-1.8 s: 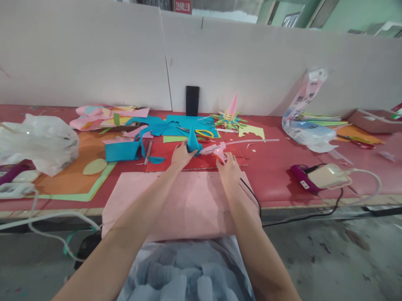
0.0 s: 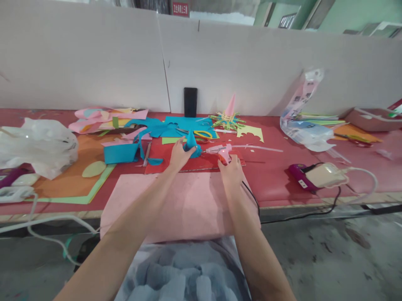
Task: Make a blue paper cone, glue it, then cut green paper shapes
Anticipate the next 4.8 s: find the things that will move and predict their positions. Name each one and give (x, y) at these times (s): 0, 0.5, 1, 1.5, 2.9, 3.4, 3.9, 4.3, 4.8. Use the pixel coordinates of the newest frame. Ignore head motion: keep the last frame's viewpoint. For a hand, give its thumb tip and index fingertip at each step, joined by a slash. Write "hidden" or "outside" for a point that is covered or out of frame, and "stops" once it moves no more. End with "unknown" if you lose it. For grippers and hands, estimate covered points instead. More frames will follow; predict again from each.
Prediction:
blue paper cone: (192, 145) (190, 145) (191, 145) (192, 144) (185, 132) (188, 148) stops
left hand: (194, 146)/(186, 138) (194, 164)/(200, 158) (193, 164)/(199, 158) (196, 163)/(201, 160) (180, 118)/(180, 116) (189, 136)/(190, 132) (188, 150)/(184, 138) (190, 161)/(190, 160) (189, 161)/(190, 162)

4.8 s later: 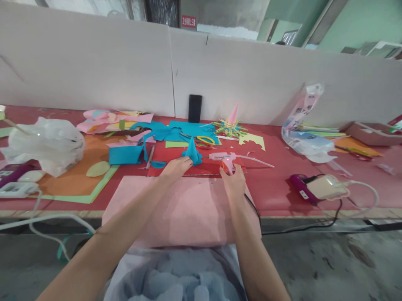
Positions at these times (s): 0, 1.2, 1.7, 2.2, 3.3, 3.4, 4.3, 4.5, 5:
pink hot glue gun: (225, 159) (217, 161) (218, 161) (216, 161) (221, 161) (221, 161) (229, 160) stops
right hand: (223, 169)/(232, 164) (217, 170)/(223, 165) (217, 171)/(223, 166) (217, 171)/(222, 167) (220, 170)/(227, 165) (220, 170)/(227, 165) (226, 169)/(235, 167) stops

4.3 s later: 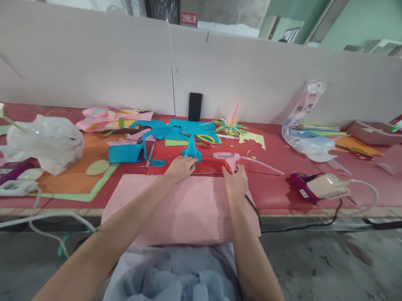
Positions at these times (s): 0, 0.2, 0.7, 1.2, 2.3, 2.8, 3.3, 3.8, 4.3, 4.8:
blue paper cone: (192, 149) (192, 149) (191, 149) (191, 150) (190, 146) (191, 152) (188, 140) (177, 132) (189, 146) (193, 150)
left hand: (193, 165)/(198, 161) (194, 164)/(198, 160) (194, 162)/(197, 159) (188, 163)/(193, 162) (198, 159)/(200, 158) (194, 137)/(191, 135) (187, 124)/(185, 123) (175, 116)/(175, 114) (191, 130)/(191, 129) (194, 154)/(195, 152)

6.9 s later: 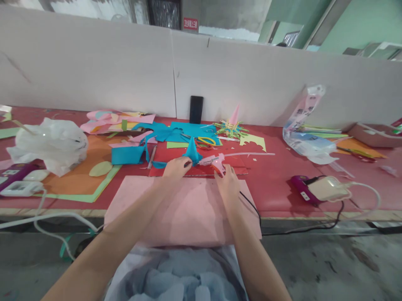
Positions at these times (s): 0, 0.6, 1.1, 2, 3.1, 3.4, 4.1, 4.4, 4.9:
pink hot glue gun: (216, 161) (217, 161) (219, 160) (225, 160) (230, 160) stops
left hand: (190, 164)/(192, 164) (190, 164)/(192, 164) (191, 165)/(192, 164) (193, 166)/(194, 166) (193, 166)/(199, 163) (193, 165)/(199, 163) (187, 166)/(195, 166) (182, 165)/(190, 164) (186, 165)/(192, 165)
right hand: (218, 171)/(222, 165) (218, 171)/(223, 165) (220, 171)/(226, 165) (223, 170)/(232, 166) (226, 169)/(236, 167) stops

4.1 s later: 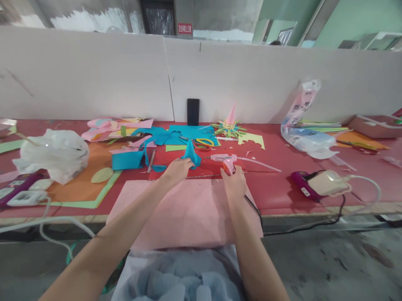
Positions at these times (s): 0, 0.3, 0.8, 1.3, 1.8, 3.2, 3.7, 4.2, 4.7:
blue paper cone: (191, 153) (191, 154) (191, 154) (191, 152) (191, 152) (185, 141) (187, 152) (187, 140) (190, 146)
left hand: (185, 168)/(194, 168) (180, 168)/(188, 166) (184, 168)/(191, 167) (188, 166)/(193, 166) (190, 167)/(197, 163) (183, 124)/(183, 124) (191, 138)/(193, 136) (182, 124)/(183, 124) (187, 127)/(187, 128)

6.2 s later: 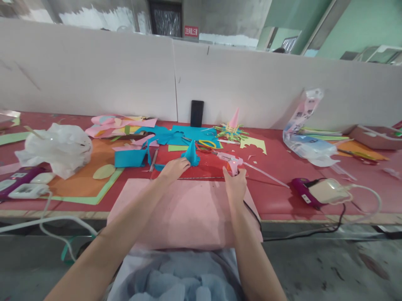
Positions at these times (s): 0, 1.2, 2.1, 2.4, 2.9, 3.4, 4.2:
pink hot glue gun: (232, 161) (216, 162) (215, 162) (215, 162) (217, 161) (218, 162) (223, 162)
right hand: (226, 168)/(236, 170) (215, 172)/(221, 168) (215, 171)/(220, 167) (215, 171)/(220, 168) (217, 171)/(222, 167) (218, 170)/(222, 167) (217, 169)/(228, 167)

